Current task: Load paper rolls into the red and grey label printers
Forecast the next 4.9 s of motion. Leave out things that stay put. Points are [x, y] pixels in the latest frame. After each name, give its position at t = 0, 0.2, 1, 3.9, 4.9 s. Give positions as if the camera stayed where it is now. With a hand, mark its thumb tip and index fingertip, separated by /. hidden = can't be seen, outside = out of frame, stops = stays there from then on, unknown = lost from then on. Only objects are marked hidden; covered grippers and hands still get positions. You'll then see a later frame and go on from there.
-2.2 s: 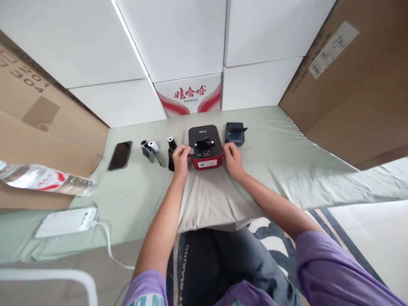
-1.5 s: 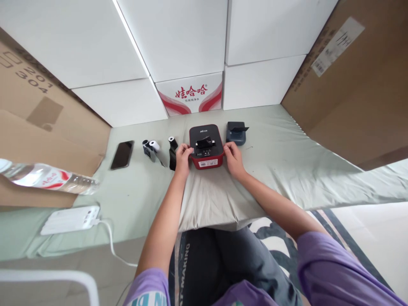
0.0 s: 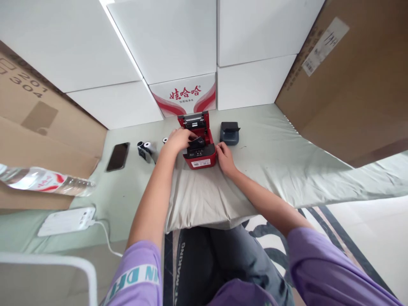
black paper roll with white end: [166, 146] [166, 146] [166, 146] [166, 146] [165, 136]
black paper roll with white end: [197, 142] [198, 144] [196, 140] [153, 142] hidden
left hand: [191, 145]/[192, 140] [196, 142]/[194, 138] [193, 146]/[195, 140] [173, 136]/[163, 140] [166, 131]/[163, 134]

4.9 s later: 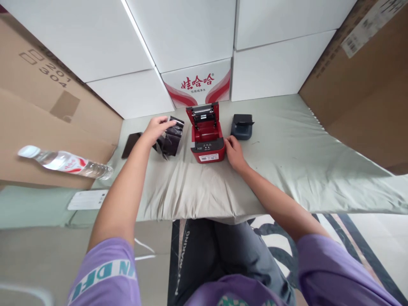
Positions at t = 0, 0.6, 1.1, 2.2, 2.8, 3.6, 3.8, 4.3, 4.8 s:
black paper roll with white end: [175, 127] [177, 114] [210, 139] [205, 132] [205, 132] [207, 136] hidden hidden hidden
left hand: [176, 122]/[174, 125] [184, 112]/[192, 107] [213, 138]/[217, 131] [200, 135]/[202, 130] unknown
right hand: [225, 138]/[226, 145] [225, 137]/[227, 145] [219, 136]/[214, 128] [212, 132]/[211, 128] [212, 133]/[207, 129] [213, 135]/[209, 135] [215, 121]/[212, 124] [216, 120]/[211, 119] [215, 133]/[212, 113]

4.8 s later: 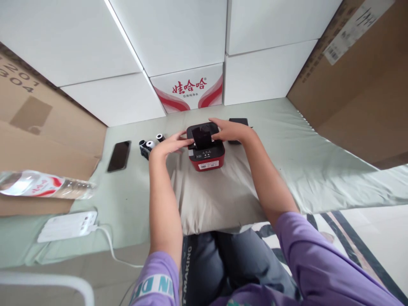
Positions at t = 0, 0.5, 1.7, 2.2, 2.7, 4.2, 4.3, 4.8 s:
red label printer: [205, 147] [205, 148] [206, 147] [206, 140] [200, 133] [198, 125] stops
small grey label printer: [238, 126] [238, 126] [238, 126] [241, 129] [242, 130] [224, 160] stops
left hand: [195, 142]/[192, 132] [196, 142]/[195, 132] [210, 166]/[192, 138] [208, 154]/[198, 141] [202, 147]/[191, 134] [209, 162]/[213, 160] stops
right hand: [213, 139]/[208, 118] [211, 140]/[206, 124] [254, 130]/[257, 123] [228, 138]/[252, 121] [228, 139]/[251, 121] [217, 174]/[234, 147] [217, 174]/[235, 147] [216, 176]/[231, 148]

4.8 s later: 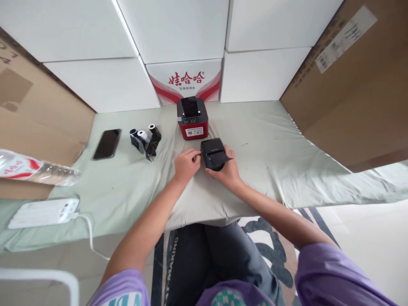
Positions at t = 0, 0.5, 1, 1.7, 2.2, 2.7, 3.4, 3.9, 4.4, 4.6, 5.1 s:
small grey label printer: [214, 154] [203, 164] stops
thin black paper roll: [135, 135] [135, 135] [135, 135] [135, 135] [135, 135] [135, 135] [135, 135] [132, 136] [131, 117] [162, 129] [188, 144]
white paper roll with black tail: hidden [200, 159] [201, 158] [170, 125] [145, 126] [159, 127] [163, 132] stops
left hand: [197, 156]/[202, 154] [183, 141]/[186, 148] [200, 155]/[196, 157] [173, 134]/[173, 127] [153, 127]/[143, 121] [154, 125]/[161, 124] [146, 115]/[143, 112] [134, 139]/[135, 132] [127, 119]/[129, 121] [152, 126]/[162, 127] [192, 150]/[190, 137]
right hand: [206, 170]/[223, 144] [201, 183]/[214, 146] [199, 185]/[211, 147] [199, 183]/[210, 147] stops

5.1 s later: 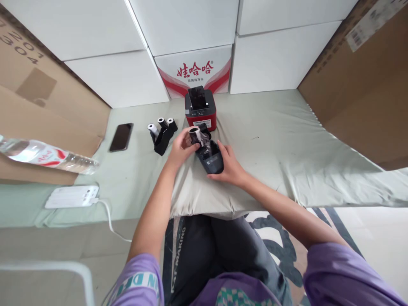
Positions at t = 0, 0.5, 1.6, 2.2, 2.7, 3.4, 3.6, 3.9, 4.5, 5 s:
thin black paper roll: [195, 135] [206, 147] [208, 150] hidden hidden hidden hidden hidden hidden hidden
left hand: [200, 142]/[197, 129] [206, 149]/[208, 135] [193, 135]/[195, 130] [209, 149]/[209, 140] stops

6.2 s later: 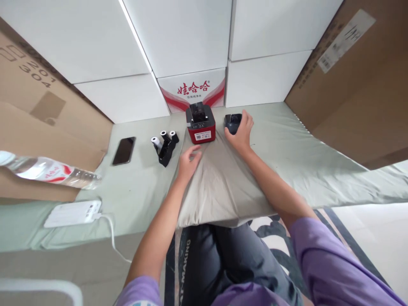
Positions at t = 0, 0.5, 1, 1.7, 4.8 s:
red label printer: [201, 123] [202, 126] [211, 148] stops
left hand: [201, 151]/[200, 145] [198, 133]/[195, 126] unknown
right hand: [223, 129]/[239, 110] [201, 140]/[211, 121] [217, 152]/[222, 135] [228, 138]/[222, 132] [226, 137]/[223, 136]

